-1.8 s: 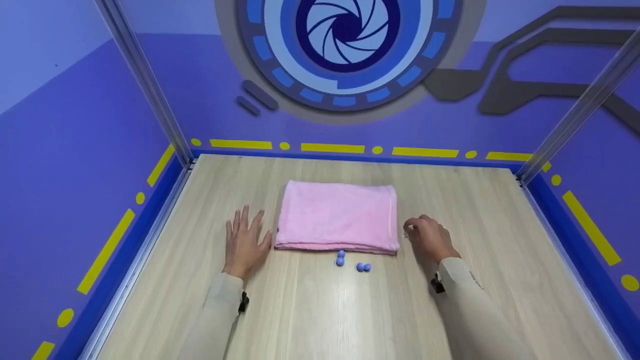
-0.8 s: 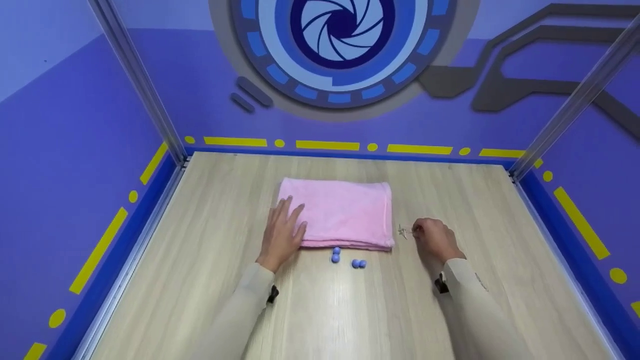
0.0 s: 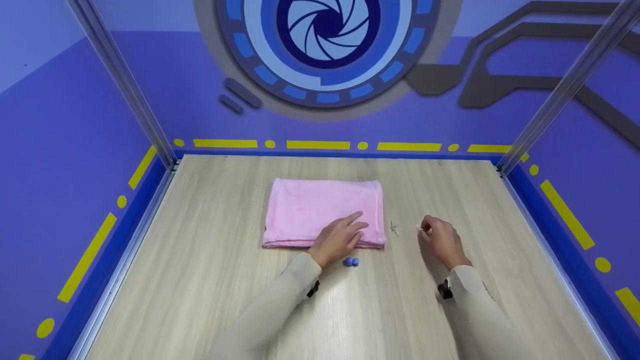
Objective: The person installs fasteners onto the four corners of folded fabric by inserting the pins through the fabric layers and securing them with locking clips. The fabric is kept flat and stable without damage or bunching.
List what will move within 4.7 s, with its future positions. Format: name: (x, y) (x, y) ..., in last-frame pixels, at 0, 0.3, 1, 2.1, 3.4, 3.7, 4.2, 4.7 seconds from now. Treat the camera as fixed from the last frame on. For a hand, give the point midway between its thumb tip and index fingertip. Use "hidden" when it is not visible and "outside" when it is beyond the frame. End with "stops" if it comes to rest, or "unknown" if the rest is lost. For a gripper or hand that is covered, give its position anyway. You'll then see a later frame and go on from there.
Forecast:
small fastener pin: (419, 227) (421, 231) (419, 233) (391, 209) (352, 194) (350, 194) (350, 195) (349, 199)
left hand: (367, 233) (379, 250) (380, 242) (357, 210) (348, 199) stops
right hand: (424, 234) (425, 236) (424, 238) (395, 214) (356, 199) (355, 199) (353, 194) (353, 201)

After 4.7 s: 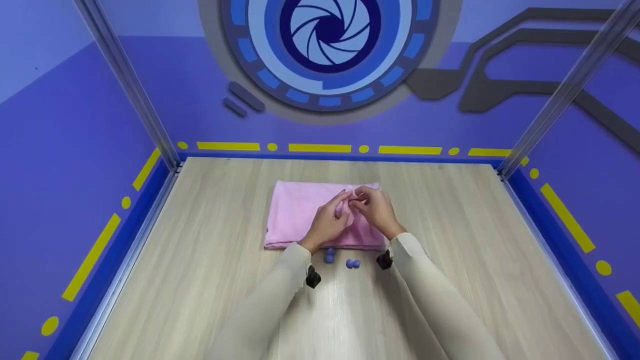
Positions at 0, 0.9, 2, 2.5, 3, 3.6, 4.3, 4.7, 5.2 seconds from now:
blue locking clip: (356, 264) (356, 264) (356, 264) (353, 248) (336, 217) (343, 217) stops
left hand: (352, 205) (336, 246) (360, 270) (359, 252) (342, 221) stops
right hand: (354, 203) (359, 212) (361, 214) stops

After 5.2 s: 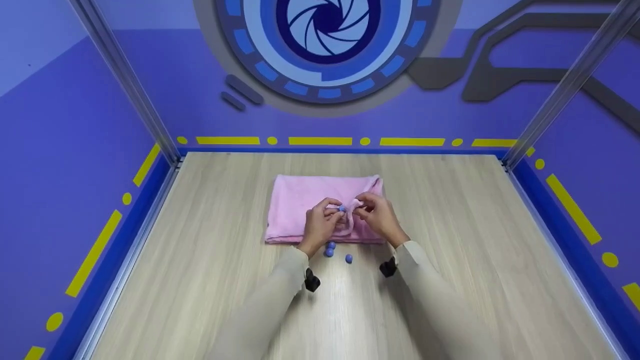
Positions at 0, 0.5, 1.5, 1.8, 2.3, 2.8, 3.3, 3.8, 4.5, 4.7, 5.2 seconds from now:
left hand: (347, 213) (348, 210) (350, 210) (350, 212) (358, 221) (342, 199) (326, 179) (316, 182) (312, 206) (312, 211) (312, 218)
right hand: (358, 211) (358, 211) (357, 212) (359, 209) (360, 206) (366, 198) (374, 203) (377, 206) (377, 210) stops

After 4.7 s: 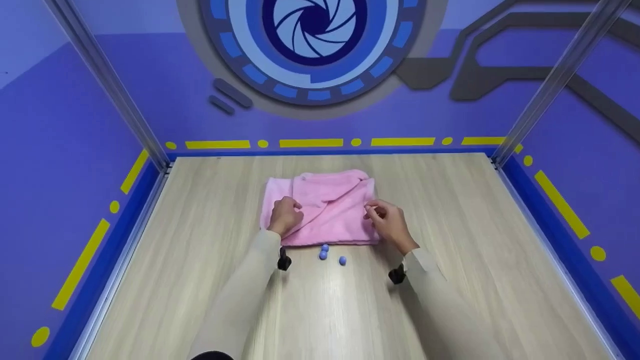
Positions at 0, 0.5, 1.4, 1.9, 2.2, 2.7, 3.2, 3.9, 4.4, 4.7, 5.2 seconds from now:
small fastener pin: hidden hidden hidden hidden hidden (395, 225) (405, 230) stops
left hand: (304, 214) (305, 221) (299, 219) (295, 222) (295, 223) (295, 225) (297, 224) (322, 215) (361, 232) (372, 244) (373, 250)
right hand: (369, 212) (367, 213) (359, 220) (379, 225) (386, 228) (396, 231) (410, 234) stops

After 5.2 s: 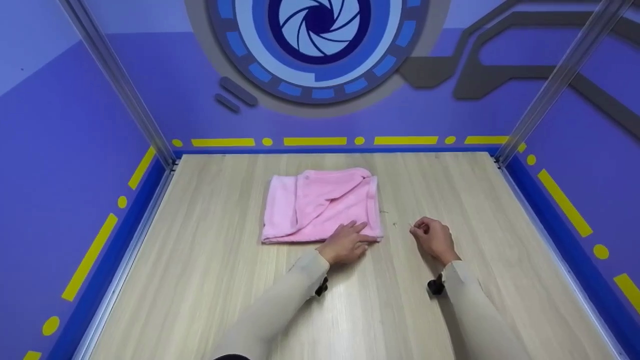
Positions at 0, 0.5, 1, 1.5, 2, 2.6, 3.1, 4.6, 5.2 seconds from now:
small fastener pin: (412, 226) (411, 225) (410, 226) (410, 226) (391, 212) (369, 200) (363, 200) (357, 203) (357, 208)
left hand: (376, 246) (374, 241) (372, 231) (367, 219) (360, 213) (356, 206) (355, 204) (358, 204) (359, 207)
right hand: (416, 233) (416, 233) (416, 233) (415, 231) (398, 216) (375, 205) (368, 199) (361, 204) (361, 211)

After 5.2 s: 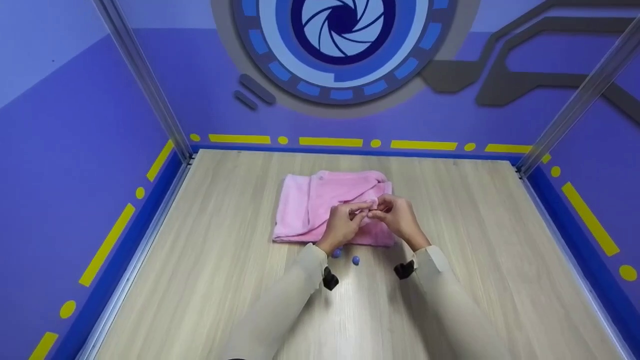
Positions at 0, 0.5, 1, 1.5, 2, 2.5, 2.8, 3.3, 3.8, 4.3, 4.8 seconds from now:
blue locking clip: hidden hidden (338, 247) (338, 247) (339, 246) (340, 245) (340, 245) (343, 223) (352, 204) (360, 204) (360, 204)
left hand: (373, 211) (374, 212) (357, 211) (348, 238) (347, 248) (346, 249) (345, 250) (354, 230) (361, 206) (367, 206) (367, 207)

